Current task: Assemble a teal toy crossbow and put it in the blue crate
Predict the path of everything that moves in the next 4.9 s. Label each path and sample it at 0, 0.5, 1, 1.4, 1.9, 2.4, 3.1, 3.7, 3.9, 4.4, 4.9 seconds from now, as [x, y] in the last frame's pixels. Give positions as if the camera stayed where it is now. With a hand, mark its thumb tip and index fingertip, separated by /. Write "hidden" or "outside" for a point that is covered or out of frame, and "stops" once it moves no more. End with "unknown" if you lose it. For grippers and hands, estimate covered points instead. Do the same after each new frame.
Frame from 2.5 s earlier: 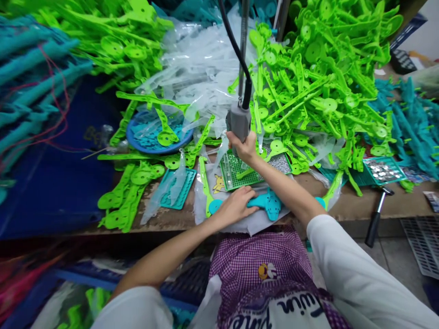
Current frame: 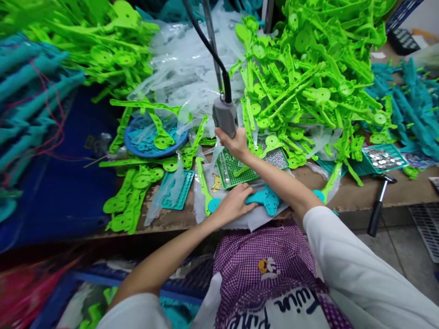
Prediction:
grey corded electric screwdriver: [225, 119] [226, 121] [226, 123] [228, 123] [227, 122] outside outside outside [432, 223] outside [353, 158]
right hand: [213, 128]/[223, 137] [213, 129]/[218, 137] [213, 131]/[219, 139] [214, 131]/[223, 140] [214, 130]/[222, 139] [368, 170]/[334, 159] [394, 217]/[358, 199] [375, 216]/[344, 195] [361, 214]/[336, 200] [370, 212]/[347, 191] [305, 160]/[299, 158]

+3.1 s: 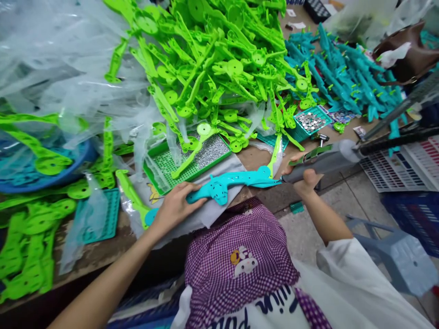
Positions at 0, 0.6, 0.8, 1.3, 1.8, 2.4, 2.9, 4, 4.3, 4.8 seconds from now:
teal toy crossbow with green limbs: [218, 188] [218, 188] [218, 187] [219, 189] [219, 193] [206, 196] [207, 209] [193, 200] [188, 207] [180, 217]
grey corded electric screwdriver: [322, 162] [315, 167] [312, 168] [303, 163] [204, 123] [86, 76] stops
left hand: [205, 198]/[201, 191] [206, 199]/[201, 191] [206, 199]/[200, 191] [205, 199]/[201, 192] [202, 202]/[201, 194] [133, 213]/[111, 209] [98, 263]/[108, 236] [34, 265]/[85, 247] [55, 280]/[90, 256] outside/[18, 315]
right hand: [307, 172]/[286, 165] [299, 176]/[280, 165] [290, 178]/[276, 171] [290, 174]/[278, 160] [205, 141]/[211, 141] [218, 198]/[214, 206] [145, 249]/[151, 258] [126, 237]/[139, 253] [229, 199]/[229, 189] [254, 155]/[259, 154]

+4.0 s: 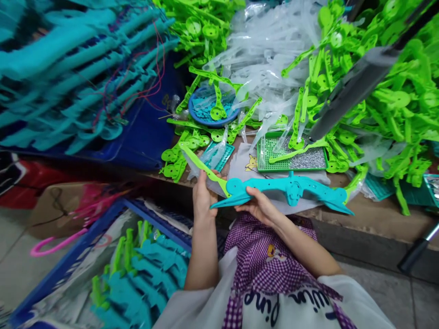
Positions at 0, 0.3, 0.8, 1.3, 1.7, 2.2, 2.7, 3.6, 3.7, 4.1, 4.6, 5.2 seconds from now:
teal toy crossbow with green limbs: [293, 189] [287, 192] [279, 196] [290, 187] [277, 171] [296, 164] [296, 160] [272, 159] [279, 161] [277, 174] [241, 163] [268, 178]
left hand: [203, 168]/[215, 173] [204, 182]/[210, 179] [182, 190]/[186, 188] [237, 197]/[229, 199] [343, 199]/[329, 178] [342, 197]/[329, 186] [339, 196]/[323, 183] [325, 207]/[316, 184] [325, 208]/[317, 175] [313, 195]/[296, 183] [281, 179]/[261, 164] [301, 185]/[280, 167]
right hand: [245, 185]/[240, 200] [326, 210]/[324, 200] [361, 186]/[359, 186] outside/[438, 214] outside/[426, 205] [405, 151]/[401, 164] [411, 179]/[389, 186] [331, 215]/[324, 219] [331, 217]/[321, 218] [363, 228]/[356, 225] [398, 206]/[382, 204] [401, 207]/[390, 208]

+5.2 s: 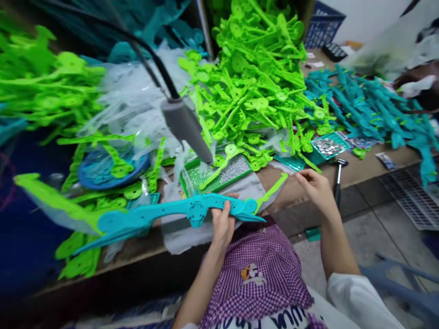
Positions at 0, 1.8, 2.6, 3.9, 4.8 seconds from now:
teal toy crossbow with green limbs: [197, 209] [206, 212] [204, 212] [206, 212] [132, 273]
left hand: [228, 199]/[211, 190] [238, 198]/[219, 193] [238, 206]/[221, 192] [219, 200]/[224, 189] [178, 250]/[168, 245]
right hand: [297, 179]/[296, 181] [311, 122]/[311, 119] [243, 198]/[248, 197] [230, 200]/[229, 194] [325, 176]/[327, 176]

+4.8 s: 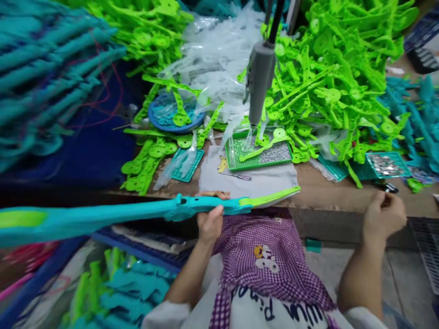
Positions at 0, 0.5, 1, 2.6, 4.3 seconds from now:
teal toy crossbow with green limbs: [185, 207] [111, 231] [85, 255] [104, 228] [24, 268]
small hammer with black handle: [386, 194] [377, 208] [348, 213] [290, 196] [290, 196]
left hand: [222, 204]/[211, 198] [187, 220]/[166, 221] [149, 249]/[147, 232] [169, 188]/[140, 194] [144, 200]/[142, 190]
right hand: [372, 192]/[370, 194] [365, 202]/[380, 209] [342, 220]/[345, 221] [210, 220]/[205, 214] unknown

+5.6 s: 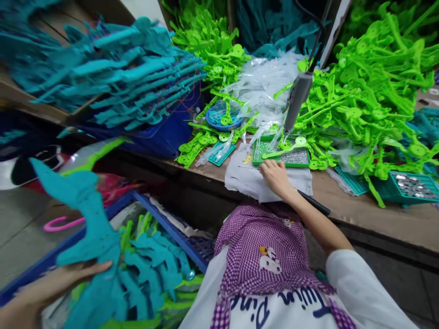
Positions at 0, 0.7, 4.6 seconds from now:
teal toy crossbow with green limbs: [102, 245] hidden [193, 242]
small hammer with black handle: [307, 198] [294, 188] [270, 161]
right hand: [266, 172]/[265, 171] [295, 194]/[299, 188] [266, 165]/[264, 156]

